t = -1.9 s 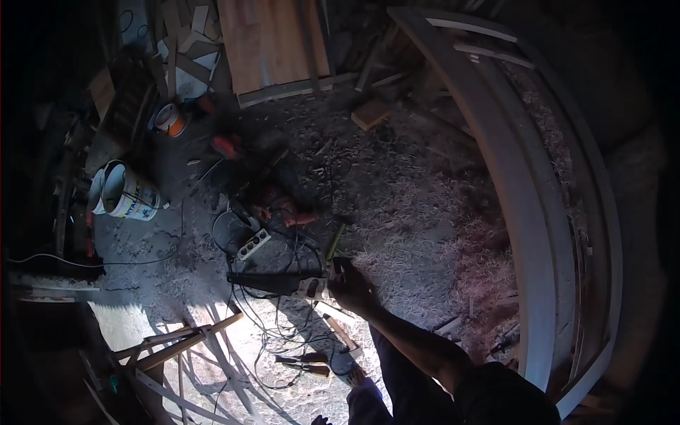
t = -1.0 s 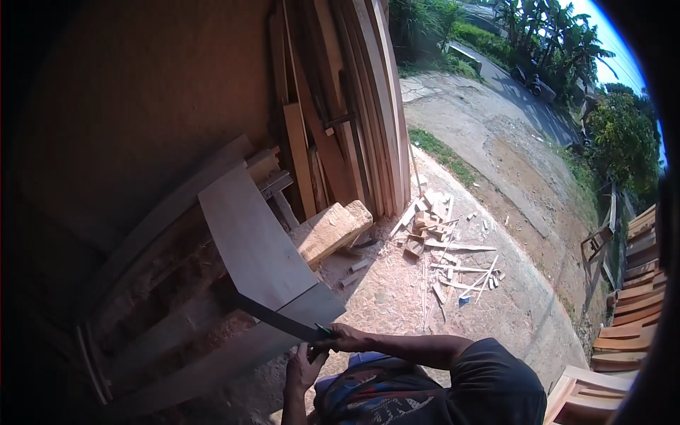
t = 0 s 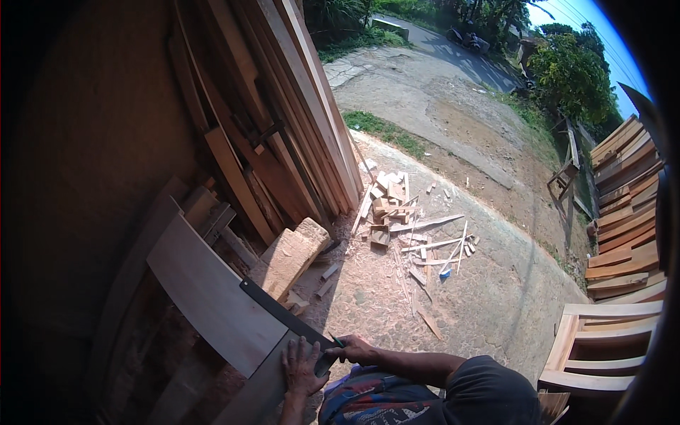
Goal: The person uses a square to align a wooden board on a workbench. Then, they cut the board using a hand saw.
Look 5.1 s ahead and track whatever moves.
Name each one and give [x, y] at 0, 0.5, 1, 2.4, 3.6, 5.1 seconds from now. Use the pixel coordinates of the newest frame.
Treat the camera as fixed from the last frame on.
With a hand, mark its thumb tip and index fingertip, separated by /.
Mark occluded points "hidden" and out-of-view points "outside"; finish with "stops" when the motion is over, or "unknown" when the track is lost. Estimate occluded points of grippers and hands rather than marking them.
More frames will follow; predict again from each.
green pencil: [337, 341] [338, 335] [333, 343] [342, 347] [342, 342] [324, 320]
left hand: [329, 374]/[317, 344] [332, 372]/[319, 341] [328, 379]/[314, 350] [338, 385]/[323, 357] [337, 387]/[324, 354] [334, 384]/[320, 351]
right hand: [325, 351]/[332, 355] [329, 343]/[333, 353] [326, 355]/[331, 360] [332, 358]/[335, 364] [335, 352]/[344, 361] [315, 317]/[319, 322]

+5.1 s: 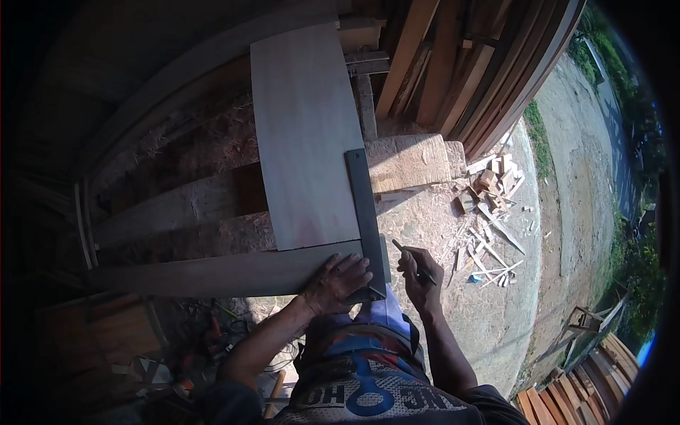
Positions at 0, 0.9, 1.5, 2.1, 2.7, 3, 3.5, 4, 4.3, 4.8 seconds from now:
dark metal try square: [368, 220] [364, 214] [369, 214] [230, 242] [214, 169] [215, 163] [207, 167] [194, 193] stops
green pencil: [414, 262] [390, 251] [398, 283] [295, 248] [250, 146] hidden hidden hidden hidden hidden
left hand: [350, 310]/[370, 275] [348, 305]/[370, 273] [354, 301]/[368, 270] [295, 316]/[262, 306] [331, 384]/[331, 384] [350, 363]/[355, 363] [338, 365]/[340, 363] [323, 341]/[322, 340] [309, 345]/[303, 348] [317, 346]/[313, 349]
right hand: [414, 255]/[403, 256] [387, 264]/[383, 241] [387, 293]/[395, 288] [284, 260]/[282, 251] [246, 161]/[247, 156] [249, 150]/[249, 139] [235, 161]/[236, 149] [279, 322]/[279, 321] [270, 324]/[268, 324] [261, 347]/[262, 351]

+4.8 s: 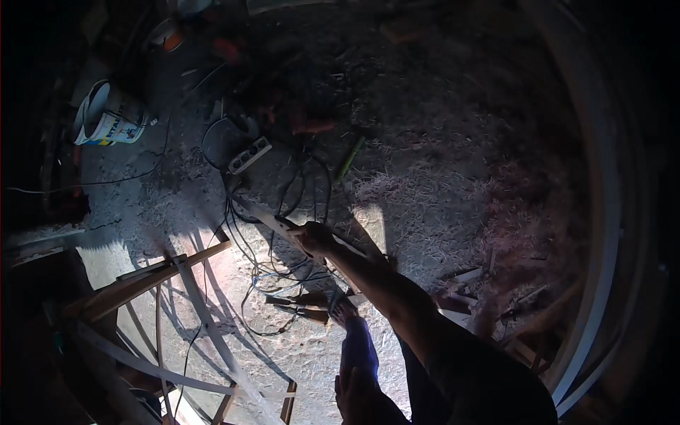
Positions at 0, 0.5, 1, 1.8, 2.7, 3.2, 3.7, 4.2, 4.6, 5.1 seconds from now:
hand saw: [276, 223] outside outside outside outside outside outside outside stops
left hand: [370, 384]/[354, 371] [385, 379]/[380, 368] [535, 419]/[549, 411] [522, 417]/[545, 403] [499, 424]/[534, 411] [500, 424]/[534, 411] [501, 424]/[536, 410] [498, 421]/[531, 411] stops
right hand: [302, 242]/[289, 238] outside outside outside outside outside outside outside outside outside

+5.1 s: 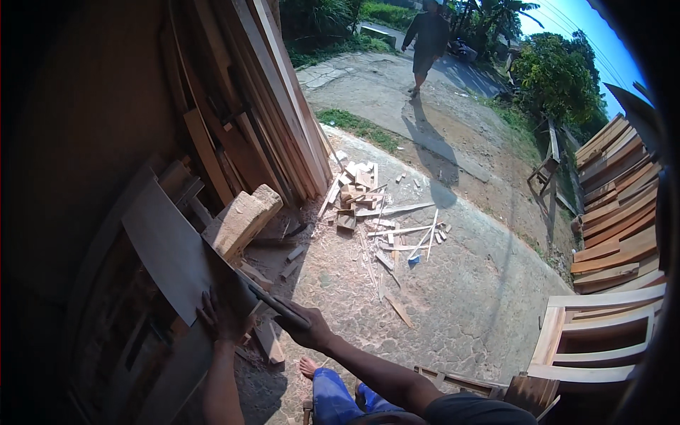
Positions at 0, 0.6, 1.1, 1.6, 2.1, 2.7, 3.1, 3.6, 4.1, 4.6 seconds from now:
hand saw: [249, 285] [232, 279] [230, 277] [233, 277] [230, 274] [231, 275] [231, 274] [230, 275] [278, 319] [292, 317]
left hand: [253, 317]/[220, 288] [226, 302]/[199, 290] [205, 299]/[186, 292] [205, 300]/[187, 294] [204, 300]/[186, 293] [205, 299]/[187, 293] [206, 300]/[187, 293] [205, 300]/[187, 294] [207, 302]/[188, 296] [212, 297]/[191, 291]
right hand: [283, 332]/[280, 306] [260, 320]/[258, 292] [258, 318]/[256, 290] [259, 320]/[256, 290] [262, 323]/[260, 292] [262, 322]/[257, 291] [260, 320]/[257, 291] [259, 320]/[255, 291] [317, 362]/[312, 331] [348, 361]/[336, 342]

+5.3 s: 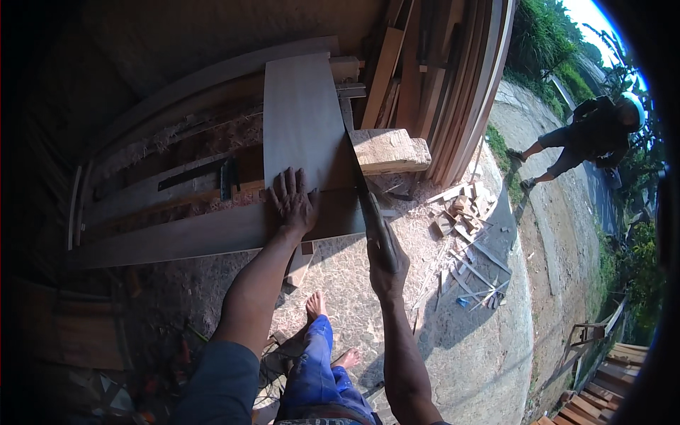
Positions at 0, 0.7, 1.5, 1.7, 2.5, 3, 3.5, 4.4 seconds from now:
hand saw: [364, 197] [371, 263] [363, 199] [373, 277] [362, 196] [362, 192] [361, 193] [369, 215]
right hand: [368, 261]/[381, 240] [383, 325]/[389, 303] [370, 260]/[383, 236] [391, 349]/[393, 320] [368, 255]/[379, 231] [373, 249]/[382, 229] [367, 251]/[376, 226] [377, 281]/[385, 253]

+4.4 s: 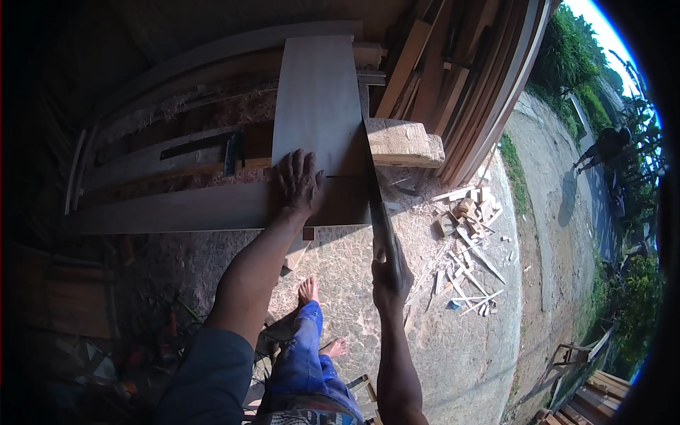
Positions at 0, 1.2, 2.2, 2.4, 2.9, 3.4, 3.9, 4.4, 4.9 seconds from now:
hand saw: [379, 207] [374, 283] [377, 286] [378, 219] [378, 213] [376, 210] [376, 204] [377, 197] [376, 196]
right hand: [378, 277]/[391, 249] [377, 343]/[386, 318] [381, 362]/[387, 331] [376, 293]/[389, 267] [376, 286]/[389, 262] [375, 287]/[388, 262] [373, 281]/[387, 257] [373, 272]/[386, 248] [373, 264]/[388, 239]

